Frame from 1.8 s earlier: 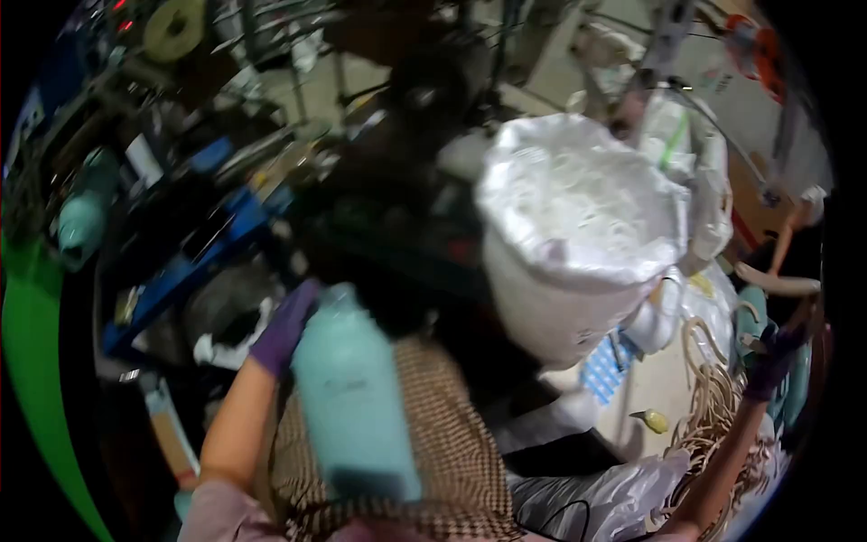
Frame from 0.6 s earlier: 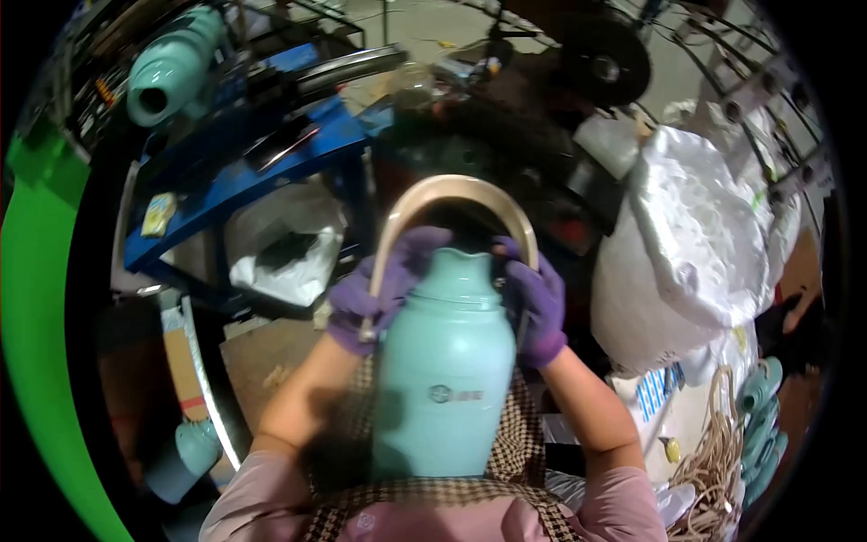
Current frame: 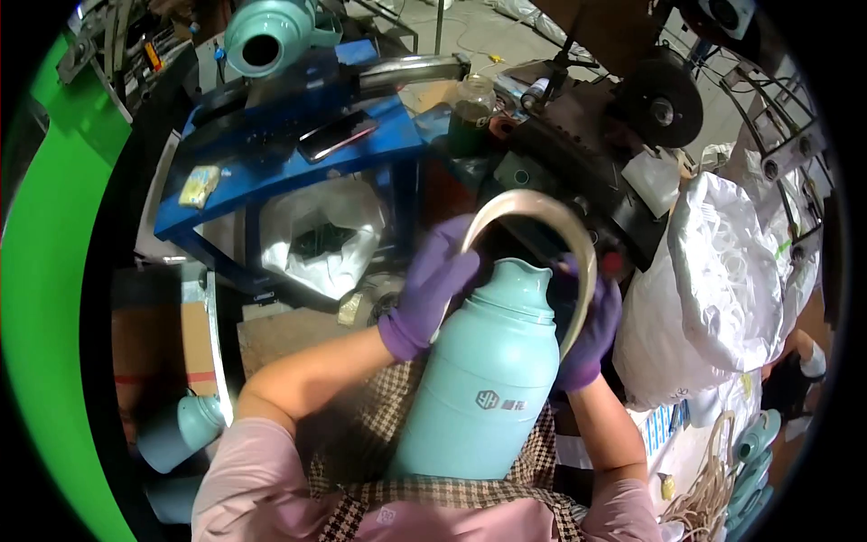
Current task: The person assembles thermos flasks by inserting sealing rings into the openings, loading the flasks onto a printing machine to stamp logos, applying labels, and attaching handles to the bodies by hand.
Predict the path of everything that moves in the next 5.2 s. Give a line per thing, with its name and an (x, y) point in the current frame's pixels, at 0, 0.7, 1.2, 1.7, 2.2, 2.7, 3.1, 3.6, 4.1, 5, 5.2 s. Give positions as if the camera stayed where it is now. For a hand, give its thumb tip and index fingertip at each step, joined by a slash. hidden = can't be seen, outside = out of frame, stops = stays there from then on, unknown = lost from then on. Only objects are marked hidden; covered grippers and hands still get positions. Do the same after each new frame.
mint green thermos flask: (481, 379) (754, 416) (744, 456) stops
mint green thermos flask: (271, 30) (268, 8) (580, 162) (659, 102) stops
mint green thermos flask: (179, 432) (179, 432) (179, 432) (179, 432) (179, 432) (154, 435) (162, 437) (114, 442) (346, 406) (375, 335) (540, 483)
beige curved handle: (531, 202) (735, 458) (746, 470) stops
left hand: (476, 286)/(492, 253) (268, 76)/(275, 21) (492, 275)/(470, 201) (657, 172)/(635, 130) (208, 480)/(219, 468) (208, 398)/(206, 393) (225, 439)/(218, 421) (245, 392)/(226, 356) (422, 414)/(423, 367) (313, 314)/(269, 270) (360, 394)/(318, 342)
right hand: (588, 289)/(560, 268) (717, 457)/(722, 448) (607, 406)/(637, 390) (518, 389)/(518, 381) (548, 376)/(549, 359) (551, 372)/(554, 352) (542, 376)/(544, 356) (478, 417)/(475, 408) (408, 412)/(403, 398) (733, 303)/(734, 289) (728, 284)/(726, 273)

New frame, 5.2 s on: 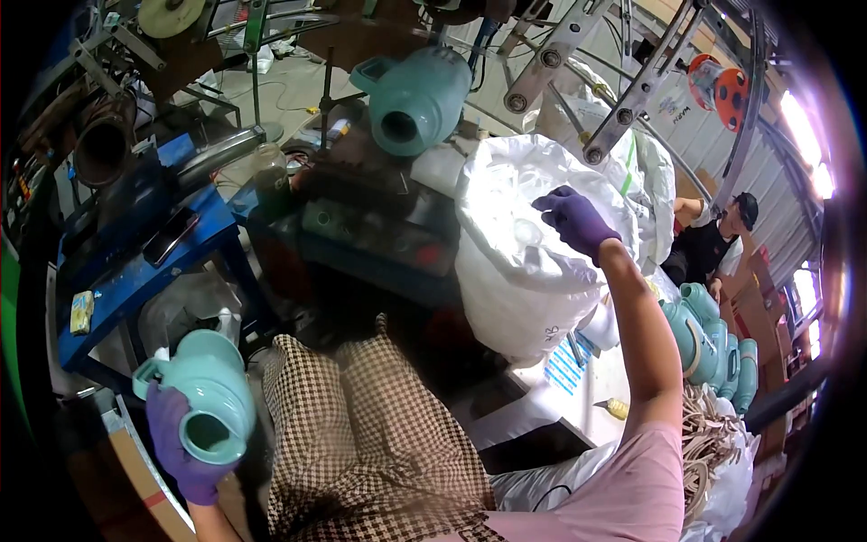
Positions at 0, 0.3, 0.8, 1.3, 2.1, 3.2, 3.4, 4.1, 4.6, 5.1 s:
mint green thermos flask: (206, 393) (245, 425) (200, 427) (194, 419) (257, 402) (343, 393) (347, 393) (314, 395) (62, 275) (106, 134)
white sealing ring: hidden (544, 226) (322, 396) (246, 423) hidden hidden hidden hidden hidden hidden
small blue and white label: hidden hidden hidden hidden hidden hidden (452, 366) (336, 325) hidden hidden
left hand: (235, 437)/(185, 401) (290, 455)/(251, 421) (264, 440)/(215, 404) (266, 439)/(225, 388) (317, 448)/(309, 422) (387, 491)/(378, 489) (379, 496)/(393, 488) (322, 521)/(295, 466) (60, 362)/(41, 334) (116, 188)/(126, 143)
right hand: (544, 220)/(539, 213) (539, 219)/(537, 219) (352, 416)/(343, 397) (265, 449)/(254, 439) (350, 457)/(338, 439) (552, 374)/(556, 374) (463, 366)/(461, 361) (358, 313)/(370, 289) (290, 329)/(288, 314) (259, 348)/(252, 324)

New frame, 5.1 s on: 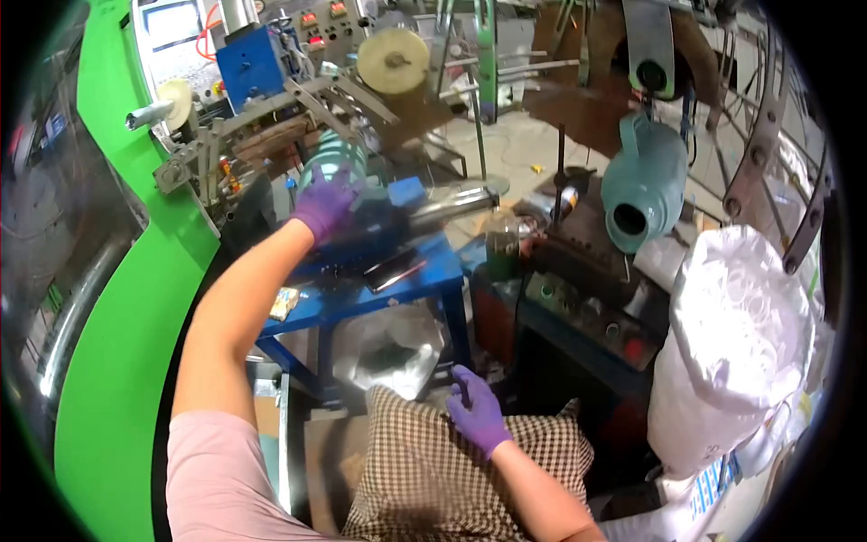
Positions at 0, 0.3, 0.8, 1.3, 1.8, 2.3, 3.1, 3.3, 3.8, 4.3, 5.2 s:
mint green thermos flask: (335, 165) (331, 179) (331, 179) (331, 179) (331, 179) (331, 179) (331, 179) (331, 179) (331, 179) (267, 202) (292, 352)
smartphone: (394, 270) (394, 270) (409, 264) (451, 381) (505, 341) (520, 337) (484, 351) (430, 353) (425, 264) stops
left hand: (347, 218)/(360, 182) (407, 267)/(408, 239) (397, 291)/(392, 253) (407, 370)/(465, 347) (456, 332)/(468, 284) (457, 342)/(494, 336) (410, 389)/(408, 368) (453, 362)/(443, 338) (426, 264)/(416, 257) (305, 238)/(303, 190) (242, 436)/(240, 422)
right hand: (454, 395)/(456, 372) (461, 400)/(464, 378) (464, 383)/(462, 369) (505, 360)/(473, 359) (547, 355)/(486, 346) (569, 353)/(503, 343) (504, 362)/(468, 355) (429, 399)/(438, 357) (441, 397)/(448, 368) (484, 391)/(488, 366) (628, 276)/(630, 240)

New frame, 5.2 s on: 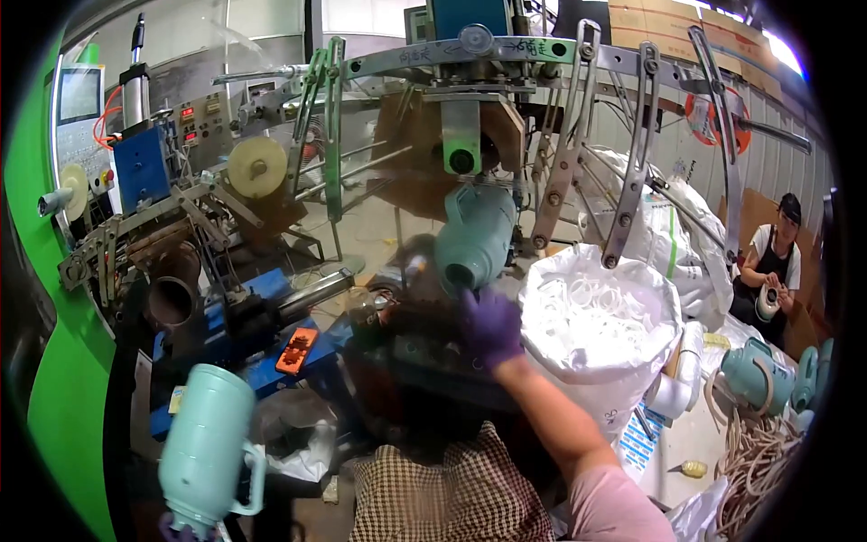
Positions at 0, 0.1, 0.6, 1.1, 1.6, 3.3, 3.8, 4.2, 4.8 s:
mint green thermos flask: (475, 236) (476, 238) (502, 500) (485, 515) (481, 501) (442, 489) (405, 501) (390, 493) (389, 480)
mint green thermos flask: (207, 444) (233, 441) (423, 290) (445, 307) (469, 247) stops
beige curved handle: hidden hidden hidden hidden hidden (750, 317) (398, 354) (373, 377) (370, 370)
left hand: (192, 529)/(184, 517) (203, 524)/(190, 511) (369, 389)/(378, 384) (431, 417)/(439, 423) (457, 332)/(455, 329) (409, 401)/(411, 398) (338, 410)/(384, 415) (320, 419)/(362, 419) (346, 445)/(358, 429)
right hand: (467, 316)/(461, 289) (473, 311)/(465, 295) (592, 472)/(599, 464) (543, 505)/(555, 485) (533, 498)/(541, 476) (734, 381)/(734, 369) (469, 412)/(456, 425) (422, 414)/(422, 425) (434, 425)/(423, 418)

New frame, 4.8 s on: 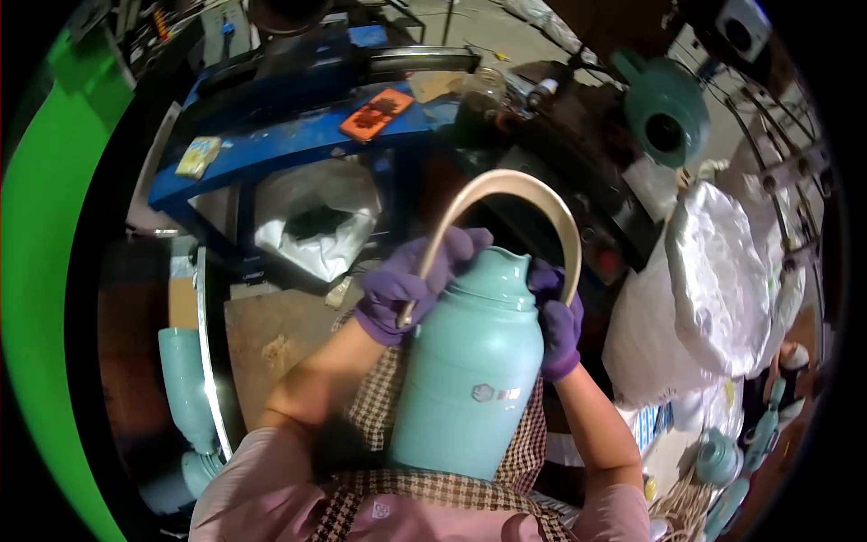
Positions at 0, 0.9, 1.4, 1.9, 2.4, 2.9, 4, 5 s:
mint green thermos flask: (470, 373) (521, 421) hidden hidden hidden (675, 502) stops
mint green thermos flask: (179, 482) (179, 482) (179, 482) (183, 483) (174, 455) (315, 459) (349, 369) (309, 310)
beige curved handle: (511, 182) (551, 369) hidden hidden hidden hidden (689, 479) (689, 479)
left hand: (428, 290)/(456, 268) (280, 391)/(294, 374) (228, 478)/(223, 447) (236, 465)/(218, 443) (181, 436)/(167, 415) (343, 474)/(370, 432) (421, 411)/(414, 374) (315, 354)/(261, 298)
right hand: (549, 304)/(533, 282) (578, 308)/(543, 287) (538, 389)/(526, 357) (668, 443)/(670, 420) (496, 443)/(486, 430) (353, 438)/(348, 401) (394, 431)/(393, 396) (717, 263)/(723, 253)

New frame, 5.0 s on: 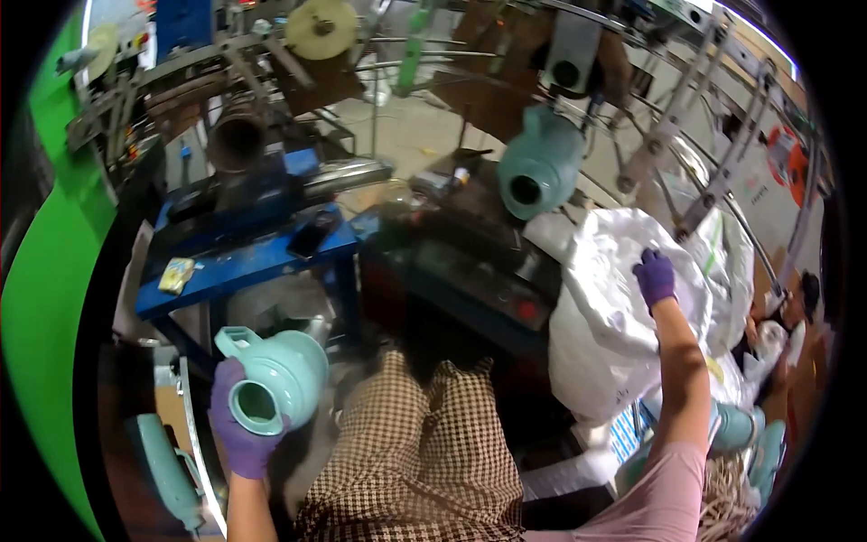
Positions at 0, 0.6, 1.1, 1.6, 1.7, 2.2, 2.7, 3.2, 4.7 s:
mint green thermos flask: (278, 379) (297, 427) (296, 414) (288, 407) (284, 403) (346, 394) (423, 409) (425, 406) (390, 402)
white sealing ring: hidden (633, 250) (546, 313) (335, 416) hidden hidden hidden hidden hidden
small blue and white label: hidden hidden hidden hidden hidden hidden hidden (627, 441) (440, 347)
left hand: (286, 412)/(243, 372) (336, 448)/(304, 410) (336, 438)/(304, 395) (346, 443)/(339, 396) (348, 435)/(344, 391) (400, 444)/(385, 404) (396, 513)/(416, 513) (392, 516)/(418, 515) (358, 492)/(363, 457)
right hand: (638, 269)/(641, 258) (650, 265)/(642, 249) (647, 265)/(658, 273) (351, 438)/(334, 425) (349, 436)/(339, 425) (390, 461)/(373, 440) (612, 450)/(621, 442) (621, 446)/(630, 436) (447, 342)/(457, 319)

